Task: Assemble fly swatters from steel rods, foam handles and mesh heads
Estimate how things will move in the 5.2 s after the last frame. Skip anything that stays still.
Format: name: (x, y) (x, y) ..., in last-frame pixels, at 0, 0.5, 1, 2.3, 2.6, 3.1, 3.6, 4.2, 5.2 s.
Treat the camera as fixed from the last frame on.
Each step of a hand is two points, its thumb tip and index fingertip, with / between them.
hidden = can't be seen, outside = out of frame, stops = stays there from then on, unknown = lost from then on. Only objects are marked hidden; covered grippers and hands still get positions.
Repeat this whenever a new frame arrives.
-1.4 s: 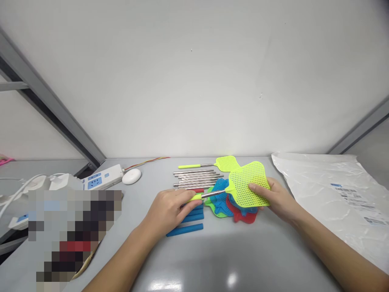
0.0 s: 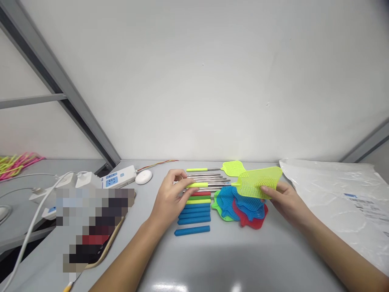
neon yellow telescopic fly swatter: (234, 184) (231, 188) (221, 187) (232, 191) (235, 193) (234, 198) (237, 192) (247, 189) (241, 195)
left hand: (193, 187)/(196, 183) (194, 190)/(199, 188) (197, 188)/(200, 184) (206, 194)/(205, 195) (208, 196)/(209, 195) (214, 199)/(213, 199) (205, 195)/(204, 197) (197, 191)/(197, 193) (208, 197)/(210, 197)
right hand: (262, 188)/(254, 187) (259, 195)/(250, 192) (249, 200)/(245, 181) (248, 189)/(244, 189) (246, 193)/(238, 192) (243, 196)/(237, 198) (248, 191)/(243, 192) (255, 189)/(252, 190) (248, 194)/(246, 196)

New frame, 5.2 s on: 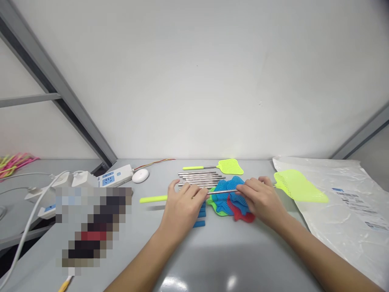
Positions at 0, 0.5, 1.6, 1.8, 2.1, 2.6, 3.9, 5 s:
neon yellow telescopic fly swatter: (234, 191) (247, 191) (257, 191) (258, 193) (257, 194) (257, 194) (262, 187) (271, 201)
left hand: (202, 193)/(204, 193) (205, 197)/(206, 195) (206, 198)/(206, 196) (210, 198)/(209, 196) (206, 199)/(213, 196) (208, 198)/(209, 201) (204, 196)/(203, 196) (212, 202)/(209, 203)
right hand: (240, 190)/(239, 192) (237, 192)/(235, 191) (234, 193)/(233, 194) (231, 196)/(231, 197) (228, 198)/(228, 198) (230, 197)/(233, 198) (235, 193)/(236, 192) (228, 203)/(228, 201)

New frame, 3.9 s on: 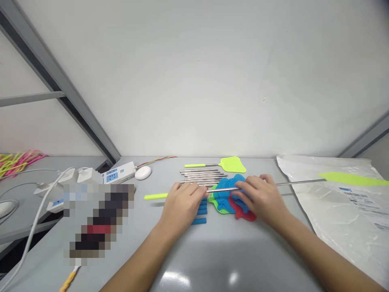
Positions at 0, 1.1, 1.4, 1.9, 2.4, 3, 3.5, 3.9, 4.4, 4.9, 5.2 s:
neon yellow telescopic fly swatter: (264, 186) (274, 200) (279, 200) (280, 185) (280, 186) (264, 181) (255, 179) (260, 179) (264, 182) (261, 184) (256, 182)
left hand: (206, 193)/(205, 194) (213, 200)/(210, 201) (212, 198)/(208, 197) (198, 190)/(196, 191) (189, 186)/(189, 183) (160, 177)/(159, 177) (178, 184)/(163, 188) (177, 184)/(167, 187) (192, 192)/(188, 193) (202, 195)/(191, 196) (195, 189)/(189, 193)
right hand: (237, 191)/(237, 190) (229, 201)/(230, 199) (230, 199)/(231, 200) (244, 189)/(244, 188) (247, 185)/(242, 183) (253, 181)/(251, 178) (254, 180)/(253, 177) (258, 179)/(257, 178) (245, 186)/(244, 186) (241, 188)/(241, 187) (249, 183)/(248, 182)

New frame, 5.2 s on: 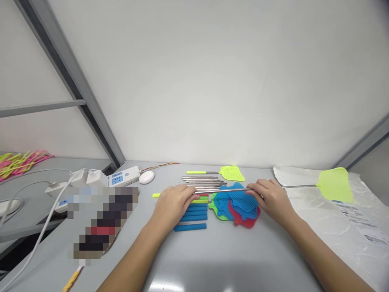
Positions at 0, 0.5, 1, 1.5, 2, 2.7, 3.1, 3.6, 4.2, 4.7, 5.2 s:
neon yellow telescopic fly swatter: (254, 189) (259, 196) (261, 205) (251, 204) (239, 197) (238, 207) (227, 200) (228, 208) (223, 196) (221, 198) (228, 186)
left hand: (197, 194)/(191, 198) (210, 202)/(205, 202) (217, 207)/(209, 209) (217, 207)/(211, 207) (209, 202)/(204, 202) (218, 209)/(210, 210) (204, 201)/(199, 201) (219, 210)/(210, 212) (208, 202)/(205, 200) (211, 203)/(207, 201) (192, 189)/(191, 186)
right hand: (248, 191)/(247, 189) (237, 198)/(239, 202) (227, 206)/(230, 209) (234, 205)/(237, 209) (238, 199)/(237, 200) (230, 209)/(233, 212) (239, 200)/(244, 203) (231, 209)/(234, 209) (246, 192)/(244, 195) (244, 194)/(240, 199) (252, 183)/(246, 183)

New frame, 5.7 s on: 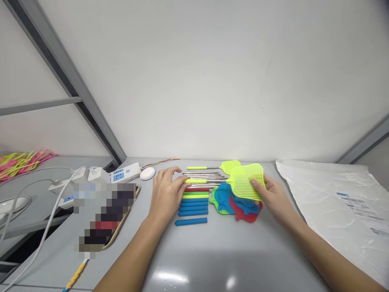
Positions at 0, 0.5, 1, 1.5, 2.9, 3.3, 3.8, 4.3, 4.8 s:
neon yellow telescopic fly swatter: (227, 180) (227, 178) (222, 175) (221, 165) (218, 169) stops
left hand: (186, 182)/(188, 179) (187, 180)/(190, 177) (183, 179)/(187, 177) (194, 162)/(193, 167) (198, 178)/(200, 176) (194, 215)/(198, 213) (197, 229)/(197, 226) (198, 230)/(199, 226) (201, 231)/(199, 229)
right hand: (251, 179)/(246, 175) (258, 176)/(247, 176) (250, 180)/(247, 168) (238, 168)/(242, 162) (228, 179)/(227, 170) (239, 218)/(237, 203) (246, 223)/(245, 211) (236, 220)/(234, 211) (216, 183)/(216, 185)

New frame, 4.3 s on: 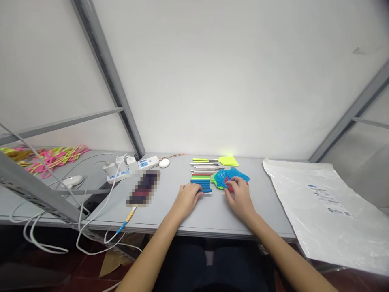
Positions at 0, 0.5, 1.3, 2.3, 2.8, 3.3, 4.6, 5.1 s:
blue foam handle: (203, 191) (203, 191) (203, 191) (203, 191) (206, 190) (212, 197) stops
steel rod: hidden hidden hidden (229, 173) (243, 199) (241, 196) (237, 198) (231, 197)
left hand: (203, 193)/(203, 192) (204, 196)/(203, 195) (203, 196)/(201, 194) (203, 189)/(203, 188) (204, 193)/(205, 191) (212, 198)/(207, 204) (213, 203)/(211, 203) (212, 201)/(208, 205)
right hand: (227, 188)/(226, 184) (215, 169)/(215, 171) (212, 173)/(212, 174) (236, 181)/(234, 178) (252, 195)/(248, 196) (255, 192)/(251, 195) (243, 193)/(240, 198) (243, 194)/(239, 195)

